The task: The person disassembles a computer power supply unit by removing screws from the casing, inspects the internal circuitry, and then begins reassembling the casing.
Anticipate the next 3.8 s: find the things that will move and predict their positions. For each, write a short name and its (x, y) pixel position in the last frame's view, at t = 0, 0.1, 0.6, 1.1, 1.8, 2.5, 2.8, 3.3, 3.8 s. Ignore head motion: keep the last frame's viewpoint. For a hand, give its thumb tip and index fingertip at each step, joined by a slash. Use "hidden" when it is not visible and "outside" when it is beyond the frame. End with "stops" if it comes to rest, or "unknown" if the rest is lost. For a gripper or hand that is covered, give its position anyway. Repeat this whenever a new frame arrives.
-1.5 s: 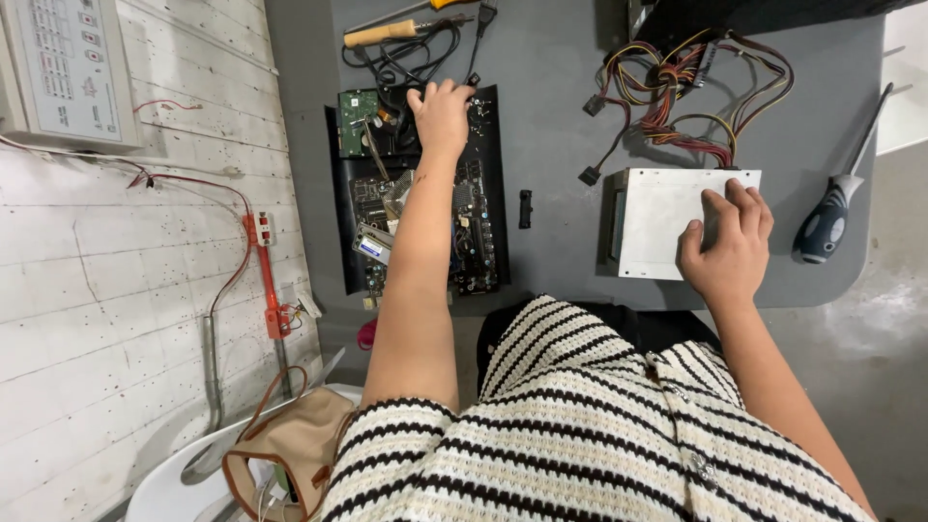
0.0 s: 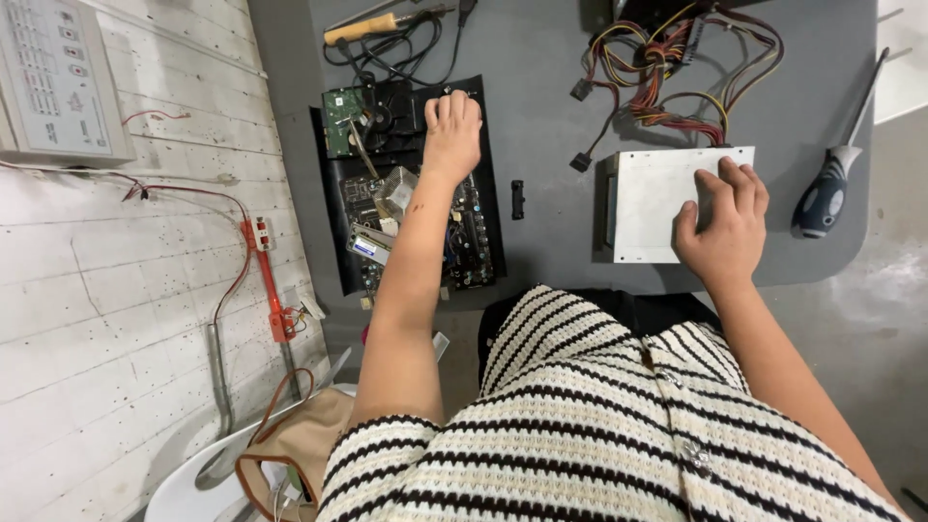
silver power supply unit with cables: (680, 204) (680, 204) (685, 205) (738, 201) stops
blue and grey screwdriver: (837, 170) (837, 170) (837, 170) (837, 170) (837, 170) (837, 170) (837, 170) (837, 170) (883, 200)
small black plastic clip: (518, 199) (518, 199) (511, 190) (505, 182) (521, 192) stops
left hand: (473, 124)/(473, 120) (493, 136)/(491, 126) (549, 211)/(549, 202) (528, 227)/(515, 190) (467, 179)/(471, 166) (455, 122)/(454, 118) (441, 120)/(444, 123) (534, 205)/(539, 214) (625, 191)/(628, 183)
right hand: (694, 204)/(703, 174) (694, 203)/(702, 173) (695, 205)/(709, 173) (754, 198)/(767, 168) (756, 199)/(766, 169) (759, 199)/(767, 171) (760, 199)/(768, 171) (832, 204)/(874, 195) (876, 223)/(908, 218)

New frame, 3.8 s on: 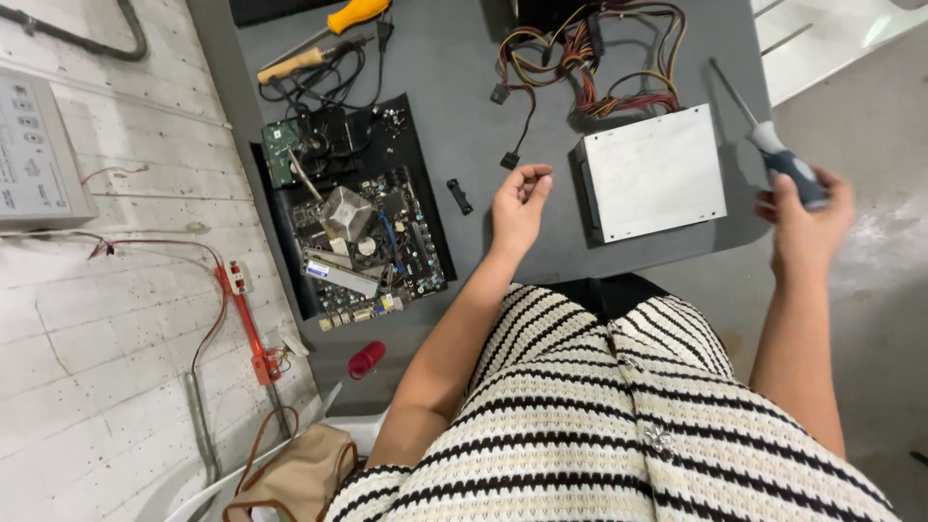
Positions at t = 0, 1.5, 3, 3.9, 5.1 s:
blue and grey screwdriver: (774, 152) (826, 252) (654, 113) (659, 95) (650, 79)
small metal screw: (531, 180) (592, 170) (593, 138) hidden hidden
left hand: (546, 178)/(549, 171) (585, 171)/(592, 166) (575, 152)/(594, 142) (670, 124)/(655, 52) (613, 112)/(641, 47)
right hand: (785, 178)/(813, 170) (901, 298)/(920, 266) (680, 136)/(665, 65) (644, 57)/(725, 82) (611, 114)/(653, 4)

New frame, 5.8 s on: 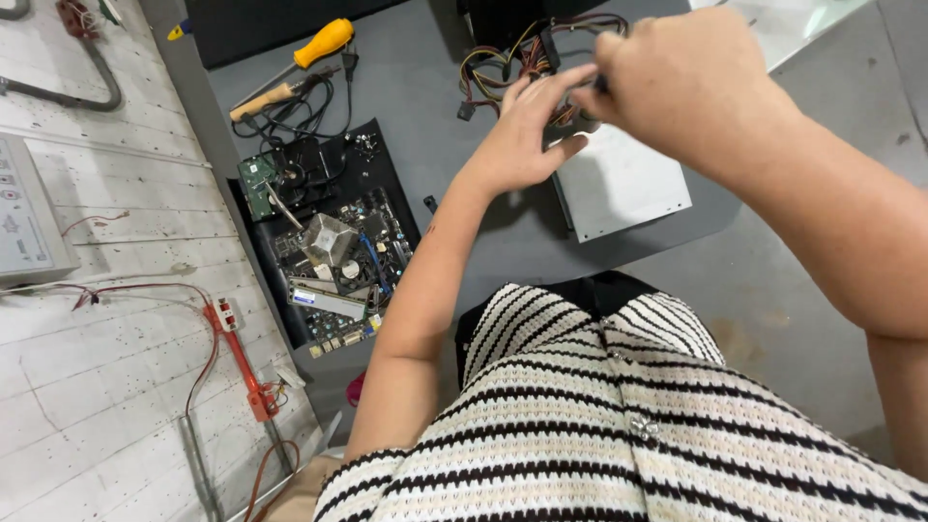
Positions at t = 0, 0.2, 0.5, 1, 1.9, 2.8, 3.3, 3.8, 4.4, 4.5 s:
blue and grey screwdriver: (594, 90) (600, 110) (600, 100) (599, 129) (585, 119) (586, 106) (565, 126) (233, 92) (259, 209) (266, 200)
yellow-handled screwdriver: (309, 54) (309, 54) (309, 54) (309, 54) (309, 54) (309, 54) (309, 54) (309, 54) (341, 36) (342, 50)
left hand: (582, 141)/(595, 76) (535, 149)/(556, 113) (553, 160)/(557, 129) (559, 154)/(553, 132) (559, 153)/(563, 139) (576, 114)/(581, 72) (571, 139)/(575, 119) (262, 131)/(254, 113) (253, 224)/(244, 210) (258, 216)/(246, 200)
right hand: (577, 89)/(636, 70) (651, 134)/(605, 88) (599, 149)/(608, 25) (631, 143)/(608, 122) (592, 133)/(602, 92) (655, 93)/(585, 84) (553, 115)/(629, 87) (429, 72)/(423, 49) (390, 44)/(380, 27) (395, 62)/(383, 35)

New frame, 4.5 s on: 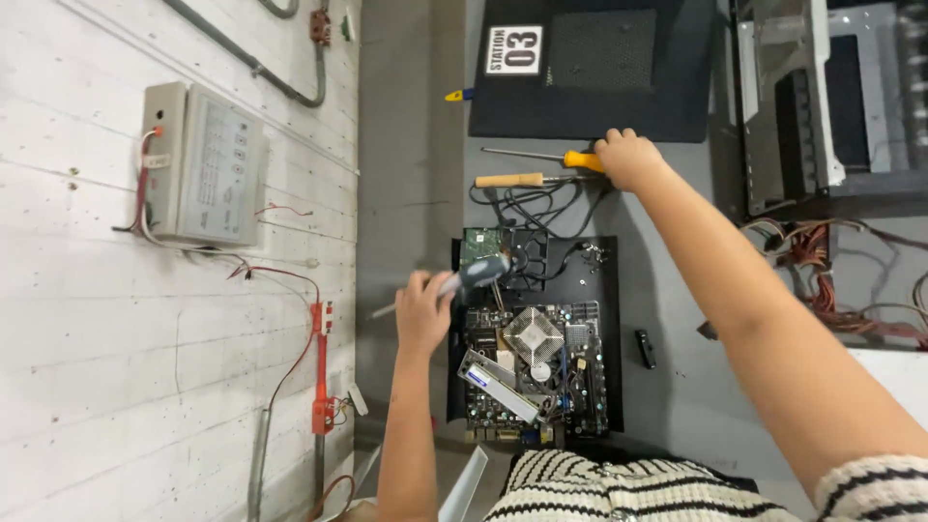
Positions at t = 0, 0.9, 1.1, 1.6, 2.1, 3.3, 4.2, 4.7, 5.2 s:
blue and grey screwdriver: (463, 280) (520, 165) stops
yellow-handled screwdriver: (576, 160) outside outside outside outside outside outside outside outside
small metal screw: hidden hidden (828, 361) (854, 354) (843, 350) hidden hidden hidden hidden
left hand: (453, 294)/(447, 276) (671, 266)/(691, 251) (805, 358)/(831, 351) (821, 342)/(829, 338) (814, 340)/(823, 335) (790, 335)/(798, 324) (897, 386)/(888, 322) outside outside

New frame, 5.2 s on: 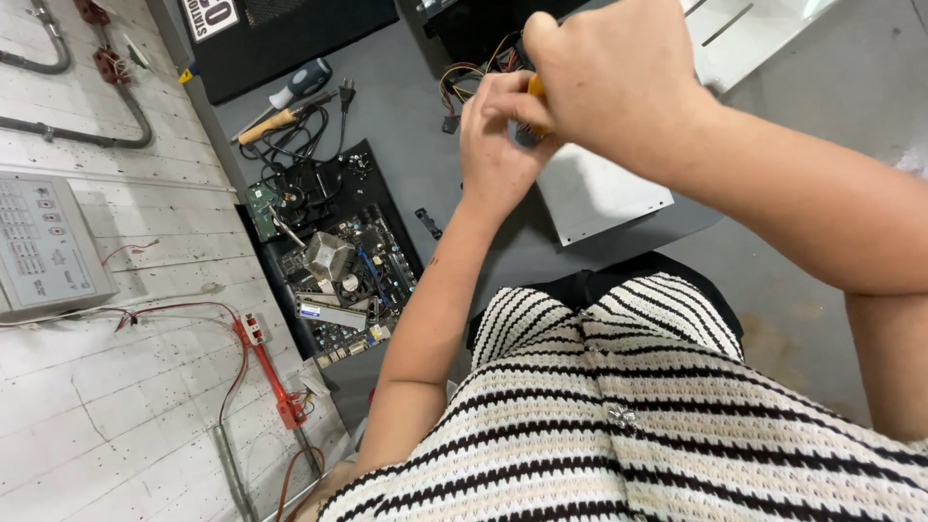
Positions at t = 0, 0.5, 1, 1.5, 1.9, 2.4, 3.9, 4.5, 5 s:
yellow-handled screwdriver: (536, 96) (533, 93) (532, 96) (540, 103) (547, 109) (550, 99) (549, 120) (561, 109) (561, 116)
left hand: (572, 128)/(535, 91) (556, 122)/(538, 75) (539, 125)/(523, 78) (544, 127)/(539, 88) (556, 137)/(545, 73) (561, 126)/(530, 70) (462, 229)/(456, 210) (464, 235)/(463, 233) (466, 236)/(461, 233)
right hand: (501, 114)/(582, 69) (512, 106)/(588, 94) (525, 119)/(555, 82) (573, 144)/(528, 85) (527, 125)/(569, 99) (542, 111)/(578, 98) (533, 128)/(587, 95) (581, 131)/(582, 94) (593, 133)/(572, 82)

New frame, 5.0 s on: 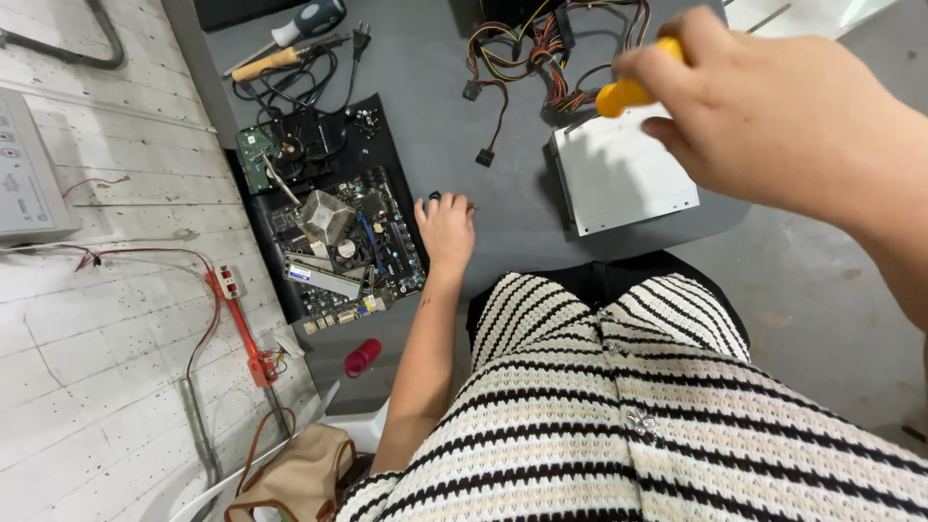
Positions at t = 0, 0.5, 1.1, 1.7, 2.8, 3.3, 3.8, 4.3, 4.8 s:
yellow-handled screwdriver: (621, 94) (616, 97) (601, 106) (828, 154) (791, 202) (829, 202) (888, 146) (869, 112) outside
small metal screw: hidden hidden hidden hidden (568, 142) (583, 146) (616, 153) (616, 153) (683, 90)
left hand: (470, 210)/(466, 206) (469, 210)/(466, 207) (471, 205)/(470, 205) (524, 164)/(528, 158) (565, 140)/(572, 142) (588, 142)/(590, 139) (593, 154)/(587, 130) (602, 167)/(604, 158) (665, 100)/(666, 100)
right hand: (653, 118)/(640, 57) (672, 118)/(627, 65) (587, 123)/(661, 84) outside (919, 217)/(900, 204) outside outside outside outside

